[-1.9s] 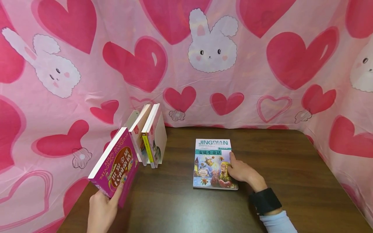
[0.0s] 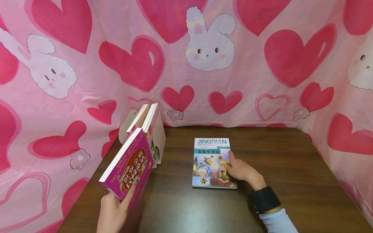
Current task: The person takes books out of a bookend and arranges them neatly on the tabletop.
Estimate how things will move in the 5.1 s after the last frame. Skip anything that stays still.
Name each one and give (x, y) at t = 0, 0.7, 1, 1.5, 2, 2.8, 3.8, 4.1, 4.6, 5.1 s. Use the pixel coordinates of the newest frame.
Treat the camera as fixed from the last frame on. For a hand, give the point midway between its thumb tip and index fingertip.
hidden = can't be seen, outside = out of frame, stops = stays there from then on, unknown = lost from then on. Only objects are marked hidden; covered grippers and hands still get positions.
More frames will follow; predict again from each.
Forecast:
magenta folk tales book: (131, 168) (142, 167) (146, 165) (151, 164) (157, 162) (163, 159) (168, 157) (169, 157) stops
left hand: (131, 184) (142, 183) (146, 182) (152, 180) (158, 177) (162, 174) (163, 167) (163, 165) (164, 164) (162, 161)
right hand: (229, 161) (228, 161) (229, 161) (229, 161) (229, 160) (229, 160) (204, 150) (193, 146) (189, 145) (191, 144)

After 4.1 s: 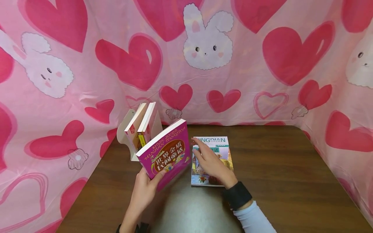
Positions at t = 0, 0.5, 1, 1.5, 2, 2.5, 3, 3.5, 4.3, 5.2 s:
magenta folk tales book: (167, 156) (168, 155) (169, 153) (172, 153) (175, 153) (178, 152) (181, 151) (187, 152) (195, 153) (203, 154)
left hand: (162, 165) (163, 164) (160, 161) (160, 158) (164, 160) (163, 158) (166, 155) (168, 154) (174, 152) (182, 152)
right hand: (192, 145) (188, 144) (189, 143) (191, 143) (194, 145) (197, 145) (198, 148) (201, 149) (208, 151) (215, 153)

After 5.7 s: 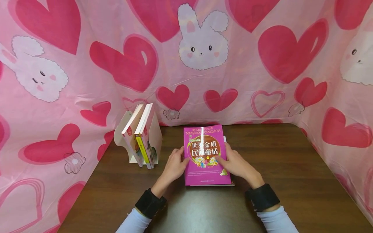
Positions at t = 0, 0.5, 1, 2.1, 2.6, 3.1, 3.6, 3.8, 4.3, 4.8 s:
left hand: (187, 153) (191, 155) (196, 156) stops

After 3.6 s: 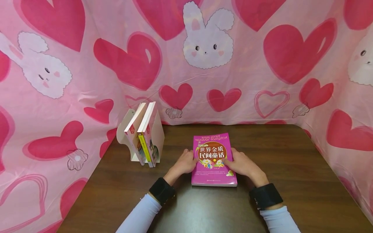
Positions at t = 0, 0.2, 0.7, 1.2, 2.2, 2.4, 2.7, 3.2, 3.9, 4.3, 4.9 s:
left hand: (198, 159) (198, 158) (198, 159) (198, 158) (188, 151) (185, 156) (175, 163) (147, 168) (135, 150) (138, 145) (138, 145)

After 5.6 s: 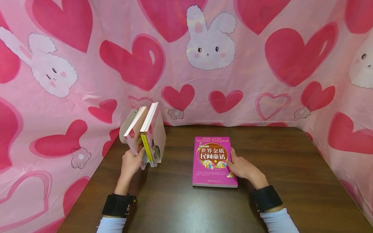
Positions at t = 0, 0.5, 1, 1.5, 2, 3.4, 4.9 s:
light pink storybook: (137, 135) (138, 136) (137, 139) (136, 141) (135, 143) (131, 151) (129, 162)
left hand: (140, 148) (141, 149) (140, 150) (140, 153) (137, 156) (133, 165) (130, 177)

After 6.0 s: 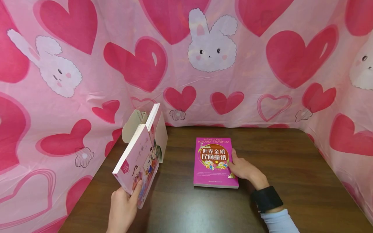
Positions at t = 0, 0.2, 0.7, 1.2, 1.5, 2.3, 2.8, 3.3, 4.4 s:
light pink storybook: (138, 166) (140, 166) (146, 167) (152, 165) (156, 163) (166, 160) (170, 158) (171, 157) (172, 155)
left hand: (139, 181) (141, 180) (146, 181) (152, 179) (156, 178) (165, 174) (167, 171) (167, 168) (165, 164)
right hand: (231, 158) (231, 158) (231, 158) (231, 158) (231, 158) (231, 158) (229, 155) (213, 144) (189, 149)

